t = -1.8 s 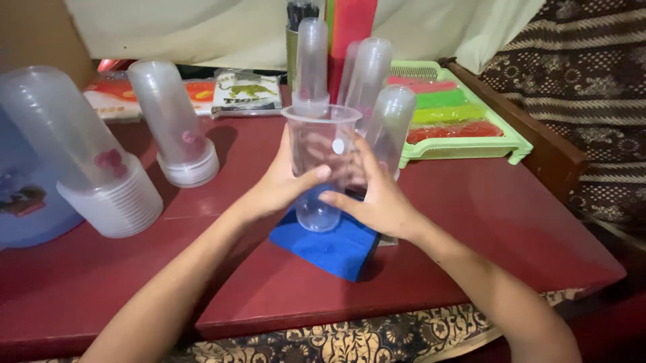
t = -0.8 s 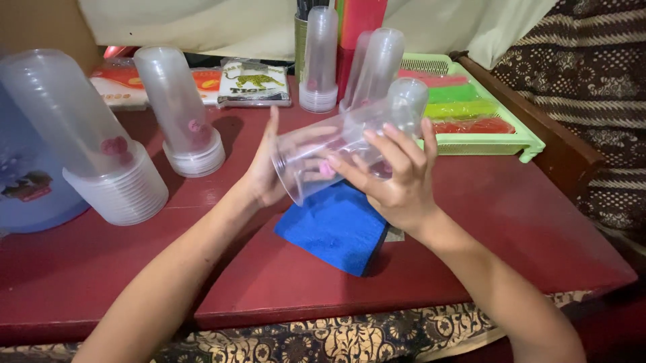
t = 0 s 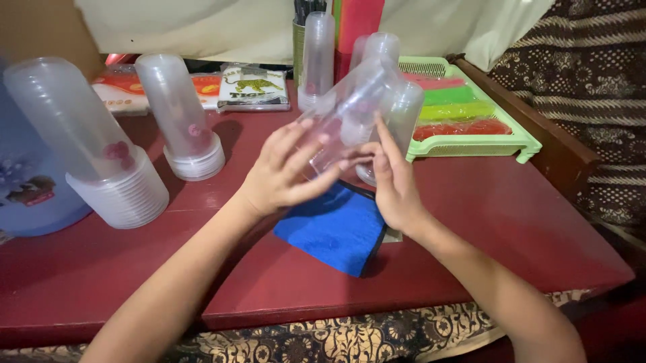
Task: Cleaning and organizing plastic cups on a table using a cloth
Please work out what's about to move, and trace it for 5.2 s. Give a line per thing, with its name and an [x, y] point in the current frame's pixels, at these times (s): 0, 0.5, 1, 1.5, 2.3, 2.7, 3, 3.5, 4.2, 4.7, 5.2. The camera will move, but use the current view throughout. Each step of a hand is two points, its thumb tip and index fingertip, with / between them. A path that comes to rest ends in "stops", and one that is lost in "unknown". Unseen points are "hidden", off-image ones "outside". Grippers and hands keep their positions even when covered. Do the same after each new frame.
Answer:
clear plastic cup with pink sticker: [348, 116] [351, 102] [316, 112] [317, 117] [309, 72] [143, 35] [142, 41] [151, 53] [169, 99] stops
short stack of clear plastic cups: [396, 126] [396, 126] [396, 126] [396, 126] [396, 126] [396, 126] [396, 126] [396, 126] [388, 132] [381, 116] [361, 128]
left hand: [338, 168]/[346, 166] [332, 159]/[318, 110] [293, 116]/[323, 126] [299, 118]/[318, 130] [288, 123]/[261, 72] [183, 64]/[96, 36] [182, 69]/[102, 46] [184, 80]/[120, 60] [178, 80]/[117, 49] [335, 169]/[307, 105] [327, 156]/[308, 113]
right hand: [381, 161]/[375, 115] [351, 157]/[367, 118] [319, 208]/[315, 166] [322, 196]/[322, 155] [334, 178]/[346, 137] [330, 183]/[337, 140] [330, 183]/[335, 142] [330, 185]/[334, 147] [384, 124]/[424, 92] [416, 103]/[425, 101] [407, 109]/[403, 116]

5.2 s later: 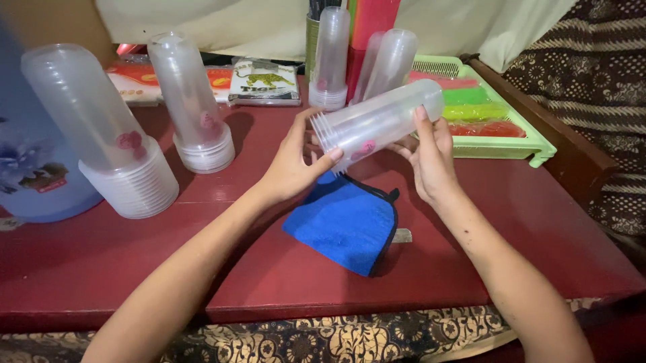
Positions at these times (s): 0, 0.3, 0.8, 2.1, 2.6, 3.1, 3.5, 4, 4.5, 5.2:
clear plastic cup with pink sticker: hidden hidden [439, 110] [419, 73] [390, 91] [337, 113] stops
short stack of clear plastic cups: [376, 125] [380, 123] [309, 87] [322, 114] [398, 129] stops
left hand: [340, 153]/[321, 109] [328, 133]/[326, 122] [319, 131]/[290, 123] [325, 163]/[299, 140] [317, 143]/[326, 128] [331, 138]/[327, 119] [317, 130]/[324, 123] [319, 129]/[323, 124] [319, 129]/[323, 125] [324, 130]/[327, 126]
right hand: [423, 108]/[418, 114] [429, 104]/[427, 108] [470, 97]/[479, 90] [433, 108]/[400, 116] [388, 142]/[375, 121] [345, 178]/[340, 146] [328, 195]/[336, 148] [330, 192]/[346, 155] [331, 196]/[347, 160] [334, 191]/[347, 157]

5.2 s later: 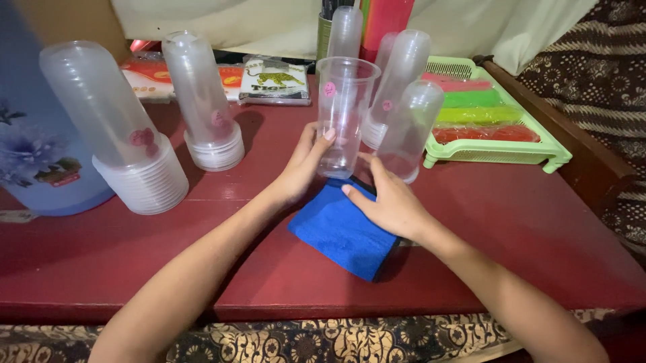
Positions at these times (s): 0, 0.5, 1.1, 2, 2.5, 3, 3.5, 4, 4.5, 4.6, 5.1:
clear plastic cup with pink sticker: [343, 116] [363, 127] [363, 130] [365, 136] [313, 108] [299, 117] [319, 142] [349, 205] [378, 142] [380, 141] [318, 101]
blue cloth with black trim: [345, 228] [345, 228] [345, 228] [345, 228] [345, 228] [349, 214] [422, 142] [367, 197] [399, 148] [399, 145] [369, 216]
left hand: [333, 130]/[336, 125] [353, 147]/[355, 132] [353, 147]/[356, 131] [352, 164]/[345, 109] [314, 112]/[295, 98] [264, 93]/[298, 101] [298, 112]/[328, 119] [360, 165]/[370, 186] [364, 175]/[362, 157] [370, 175]/[361, 153] [310, 100]/[315, 111]
right hand: [342, 191]/[356, 158] [351, 167]/[358, 152] [351, 173]/[364, 150] [374, 156]/[386, 132] [335, 229]/[323, 197] [341, 219]/[322, 203] [437, 158]/[416, 142] [400, 220]/[357, 157] [425, 132]/[397, 144] [422, 131]/[399, 143] [361, 187]/[356, 194]

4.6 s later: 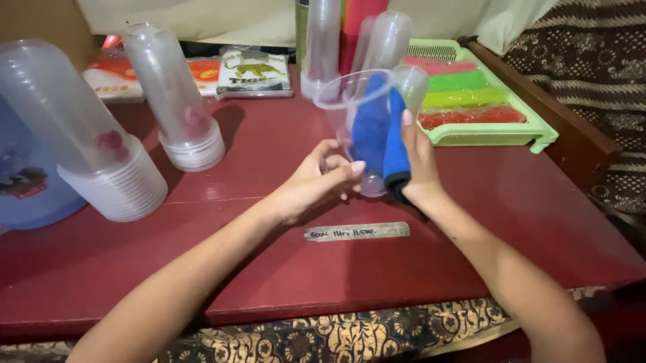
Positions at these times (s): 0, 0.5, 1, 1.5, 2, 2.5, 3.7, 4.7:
clear plastic cup with pink sticker: [363, 131] [296, 92] [349, 119] [368, 140] [370, 141] [365, 148] [353, 154] [353, 154]
blue cloth with black trim: [382, 135] [354, 210] [359, 147] [357, 161] [357, 164] [354, 173] [351, 181] [349, 182]
left hand: [355, 168]/[345, 145] [287, 92]/[295, 103] [317, 123]/[343, 125] [324, 152]/[350, 128] [332, 157]/[350, 125] [339, 153]/[352, 124] [332, 136]/[355, 128] [337, 150]/[350, 130]
right hand: [406, 119]/[384, 133] [346, 180]/[342, 187] [353, 212]/[349, 155] [333, 197]/[322, 150] [340, 195]/[326, 150] [342, 208]/[327, 159] [340, 218]/[323, 167] [342, 213]/[328, 161]

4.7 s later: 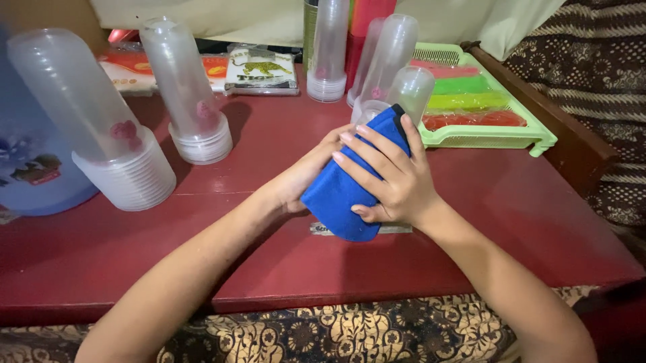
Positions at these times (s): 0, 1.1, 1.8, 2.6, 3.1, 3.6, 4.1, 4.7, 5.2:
clear plastic cup with pink sticker: [358, 149] [356, 148] [354, 151] [345, 141] [320, 126] [290, 105] [347, 115] [347, 121] [339, 127]
blue cloth with black trim: [355, 175] [354, 182] [354, 186] [335, 204] [365, 197] [379, 217] [366, 228] stops
left hand: [342, 145]/[355, 127] [344, 142]/[356, 122] [343, 148]/[351, 132] [324, 120]/[347, 121] [296, 93]/[309, 106] [248, 82]/[287, 87] [309, 109]/[318, 77] [318, 113]/[313, 83] [323, 114]/[306, 81]
right hand: [347, 207]/[334, 155] [345, 214]/[330, 166] [344, 216]/[327, 170] [327, 226]/[311, 196] [358, 212]/[354, 156] [400, 161]/[370, 129] [360, 157]/[349, 128] [379, 144]/[372, 113] [357, 163]/[371, 113]

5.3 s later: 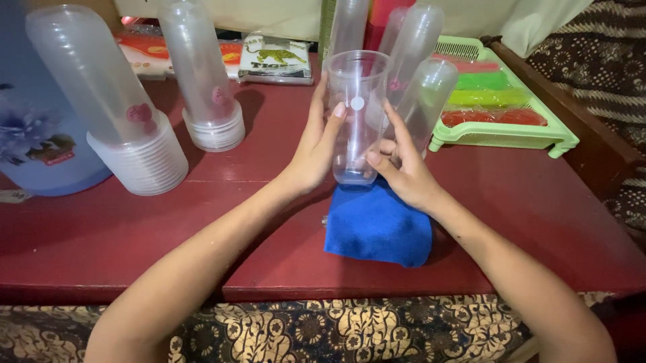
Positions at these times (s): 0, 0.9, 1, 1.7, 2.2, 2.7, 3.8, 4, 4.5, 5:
clear plastic cup with pink sticker: [356, 117] [353, 118] [353, 117] [353, 120] [339, 112] [341, 96] [354, 67] [348, 32] outside [271, 43]
left hand: [343, 104]/[326, 69] [344, 110]/[324, 74] [344, 110]/[324, 75] [342, 105]/[320, 72] [329, 98]/[315, 71] [324, 84]/[334, 79] [367, 129]/[341, 61] [354, 105]/[321, 46] [278, 49]/outside [264, 35]/[262, 0]
right hand: [371, 156]/[388, 103] [370, 156]/[385, 106] [370, 156]/[386, 105] [365, 154]/[381, 101] [355, 149]/[361, 104] [354, 142]/[364, 95] [375, 89]/[356, 114] [371, 85]/[357, 115] [368, 97]/[338, 126] [368, 100]/[338, 129]

